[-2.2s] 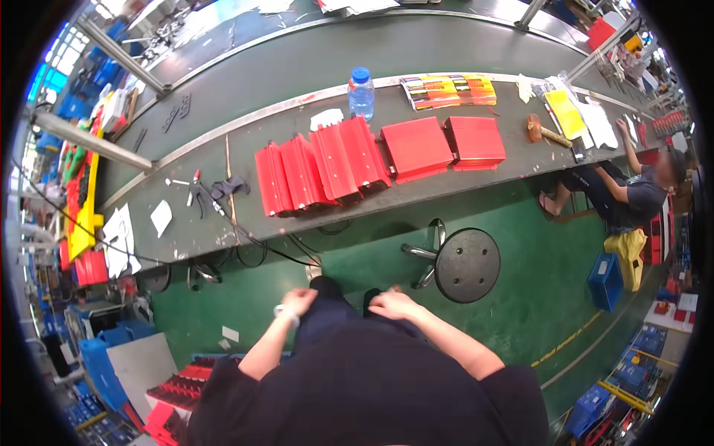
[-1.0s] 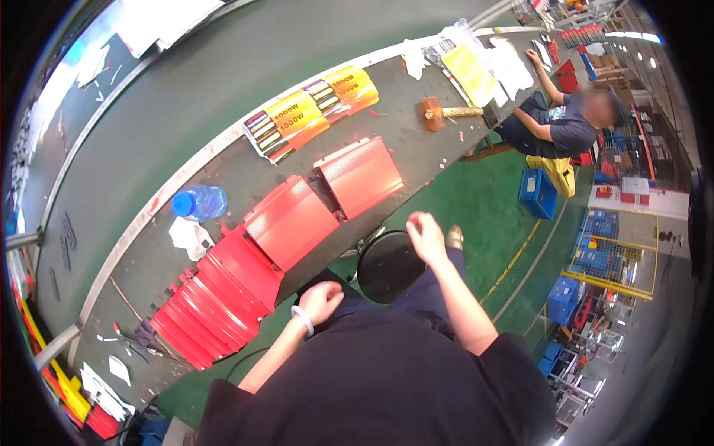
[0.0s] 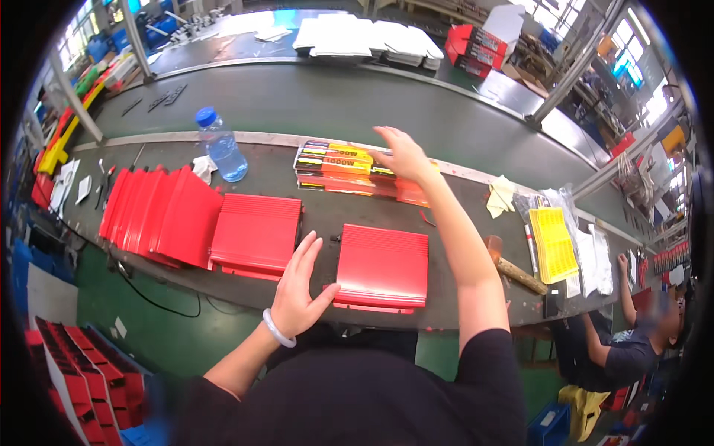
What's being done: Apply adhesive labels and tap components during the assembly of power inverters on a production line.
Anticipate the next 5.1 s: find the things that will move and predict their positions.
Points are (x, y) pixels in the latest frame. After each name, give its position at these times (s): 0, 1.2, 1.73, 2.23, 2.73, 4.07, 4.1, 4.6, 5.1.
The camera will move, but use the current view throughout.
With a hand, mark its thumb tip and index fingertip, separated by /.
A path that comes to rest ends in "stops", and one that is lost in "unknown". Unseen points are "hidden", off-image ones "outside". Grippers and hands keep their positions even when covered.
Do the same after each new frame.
yellow and black 1000W label: (335, 162) (382, 195) (363, 219) (360, 221) (373, 190) (385, 168) (387, 169) (400, 202) (397, 218)
yellow and black 1000W label: (407, 178) (430, 193) hidden hidden hidden (361, 208) stops
white label backing sheet: hidden (407, 210) (438, 238) (431, 237) (377, 206) (322, 239) stops
left hand: (336, 287)/(318, 242) (349, 220)/(354, 220) (345, 229)/(350, 221) (345, 230)/(352, 224) (362, 208)/(361, 210) (345, 168)/(358, 158) (341, 172)/(354, 162) (332, 211)/(333, 205) (338, 228)/(333, 223)
right hand: (371, 151)/(377, 133) (416, 214)/(416, 196) (364, 231)/(361, 218) (363, 232)/(364, 223) (388, 197)/(387, 191) (428, 202)/(443, 182) (429, 199)/(436, 177) (455, 236)/(453, 225) (452, 241)/(449, 232)

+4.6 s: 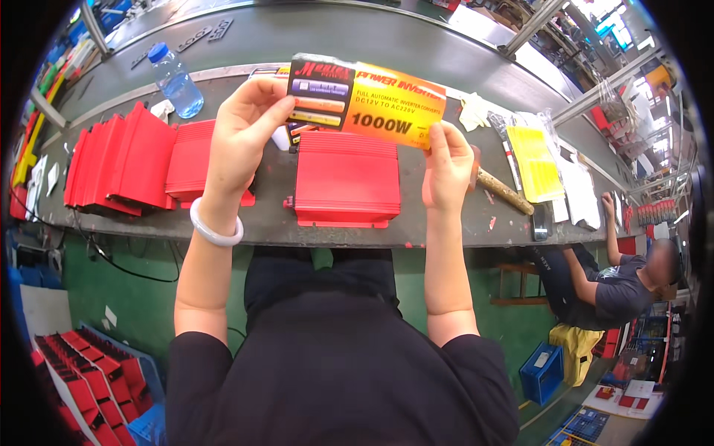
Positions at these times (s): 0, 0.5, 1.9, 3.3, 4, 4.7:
yellow and black 1000W label: (367, 100) (366, 117) (358, 149) (353, 179) stops
left hand: (289, 101)/(290, 94) (297, 119)/(291, 115) (298, 149)/(293, 141) (306, 181)/(297, 147) stops
right hand: (431, 130)/(428, 119) (428, 135)/(424, 126) (413, 161)/(418, 155) (405, 185)/(409, 181) stops

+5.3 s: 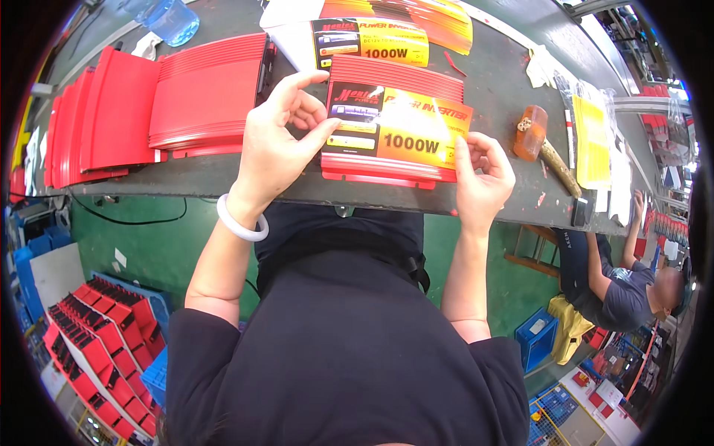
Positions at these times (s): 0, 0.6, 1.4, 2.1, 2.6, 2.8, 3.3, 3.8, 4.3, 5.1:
yellow and black 1000W label: (398, 124) (396, 124) (395, 124) (406, 124) (394, 119) (406, 125) (406, 112) (384, 108) (385, 107) (387, 116)
left hand: (335, 123)/(326, 77) (334, 124)/(326, 76) (338, 141)/(348, 91) (345, 147)/(350, 98) (358, 144)/(362, 96) (362, 148)/(368, 99) (365, 142)/(354, 86) (361, 122)/(318, 75) (363, 119)/(321, 73) (358, 127)/(322, 76)
right hand: (457, 143)/(463, 139) (454, 144)/(462, 138) (432, 148)/(452, 117) (446, 160)/(478, 126) (395, 149)/(413, 96) (460, 139)/(489, 109) (467, 167)/(488, 140) (408, 120)/(432, 100) (423, 112)/(436, 105) (428, 127)/(455, 101)

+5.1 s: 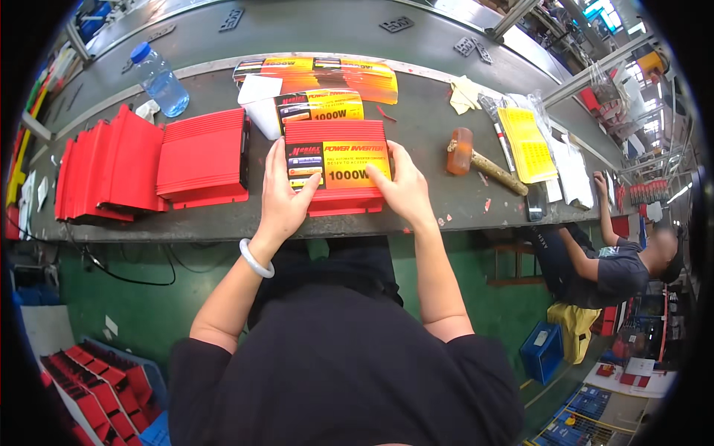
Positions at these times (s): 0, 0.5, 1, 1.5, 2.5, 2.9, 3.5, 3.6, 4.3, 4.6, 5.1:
red power inverter: (336, 166) (336, 162) (337, 162) (334, 163) (343, 169) (478, 178) (583, 169) (579, 166) (571, 169) stops
red power inverter: (203, 157) (203, 157) (203, 157) (203, 157) (203, 157) (203, 157) (203, 157) (203, 157) (207, 161) (211, 158) (305, 156)
yellow and black 1000W label: (337, 164) (336, 163) (339, 161) (335, 162) (352, 188) (470, 194) (591, 174) (588, 173) (583, 167) stops
yellow and black 1000W label: (319, 107) (319, 107) (319, 107) (319, 107) (319, 107) (319, 107) (319, 107) (319, 107) (319, 107) (335, 145) (406, 100)
white label backing sheet: (261, 103) (261, 103) (261, 103) (261, 103) (261, 103) (261, 103) (261, 103) (261, 103) (261, 103) (279, 122) (379, 29)
left hand: (316, 176)/(284, 140) (314, 179)/(283, 141) (314, 180)/(285, 140) (312, 180)/(282, 142) (286, 165)/(275, 144) (347, 137)/(352, 112) (303, 151)/(304, 130) (300, 152)/(301, 131) (200, 204)/(201, 112) (206, 198)/(224, 112) (322, 190)/(327, 107)
right hand: (369, 166)/(389, 142) (380, 157)/(390, 153) (387, 147)/(391, 150) (370, 146)/(388, 150) (365, 191)/(387, 153) (486, 209)/(490, 182) (581, 164)/(574, 155) (573, 156)/(564, 149) (449, 85)/(441, 72) (292, 125)/(294, 111) (405, 36)/(400, 33)

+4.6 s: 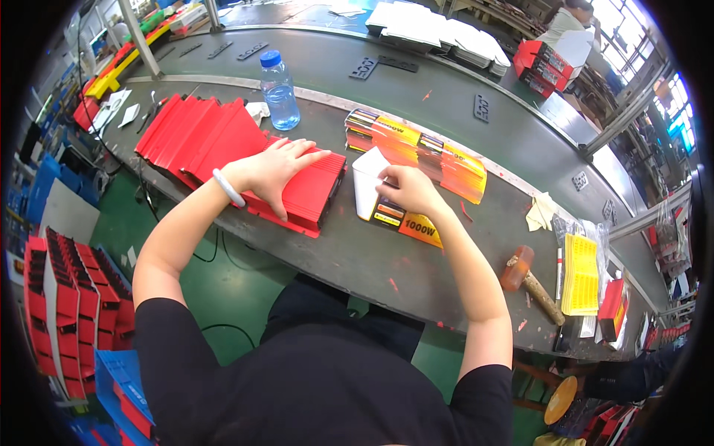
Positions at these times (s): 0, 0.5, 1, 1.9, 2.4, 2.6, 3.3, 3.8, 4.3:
red power inverter: (299, 184) (381, 223) (391, 234) stops
yellow and black 1000W label: (411, 221) (487, 207) (447, 208) (414, 169) (458, 146) (501, 194) (500, 219) (470, 191) (397, 210)
white label backing sheet: (370, 181) (485, 134) (421, 164) (378, 130) (388, 129) (302, 167) hidden hidden hidden
left hand: (280, 216)/(326, 150) (383, 258)/(417, 187) (408, 186)/(411, 182) (392, 164)/(394, 150) (344, 125)/(345, 127) (236, 148)/(239, 147) (286, 212)/(294, 209) (323, 227)/(350, 207) (344, 189)/(360, 184)
right hand: (381, 188)/(387, 175) (505, 147)/(502, 141) (432, 157)/(433, 141) (406, 168)/(410, 162) (492, 173)/(482, 160) (541, 206)/(529, 189) (539, 239)/(520, 212) (479, 224)/(475, 215) (443, 224)/(452, 200)

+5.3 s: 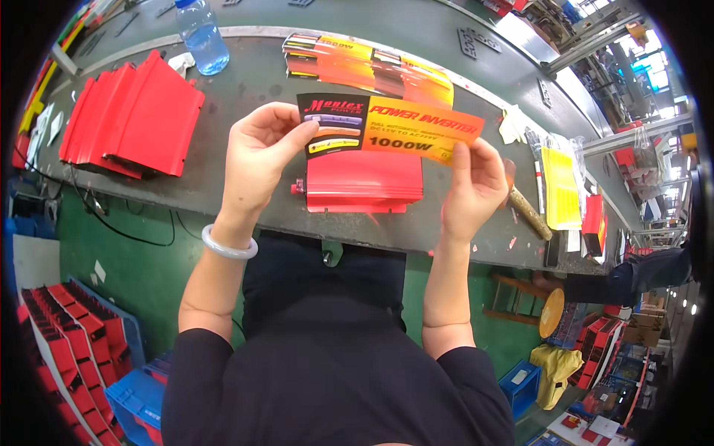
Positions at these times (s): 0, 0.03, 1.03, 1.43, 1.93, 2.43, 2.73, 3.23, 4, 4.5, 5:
yellow and black 1000W label: (389, 128) (391, 128) (373, 159) (369, 162) stops
left hand: (312, 125)/(309, 118) (311, 126)/(311, 118) (314, 157)/(306, 130) (315, 161)/(303, 123) (315, 161)/(306, 121) (315, 163)/(306, 122) (312, 162)/(303, 120) (310, 163)/(300, 118) (310, 162)/(297, 112) (310, 162)/(293, 107) (314, 162)/(278, 100)
right hand: (456, 144)/(464, 133) (459, 144)/(465, 135) (429, 164)/(433, 160) (425, 166)/(428, 162) (426, 166)/(429, 163) (425, 167)/(429, 164) (421, 166)/(425, 163) stops

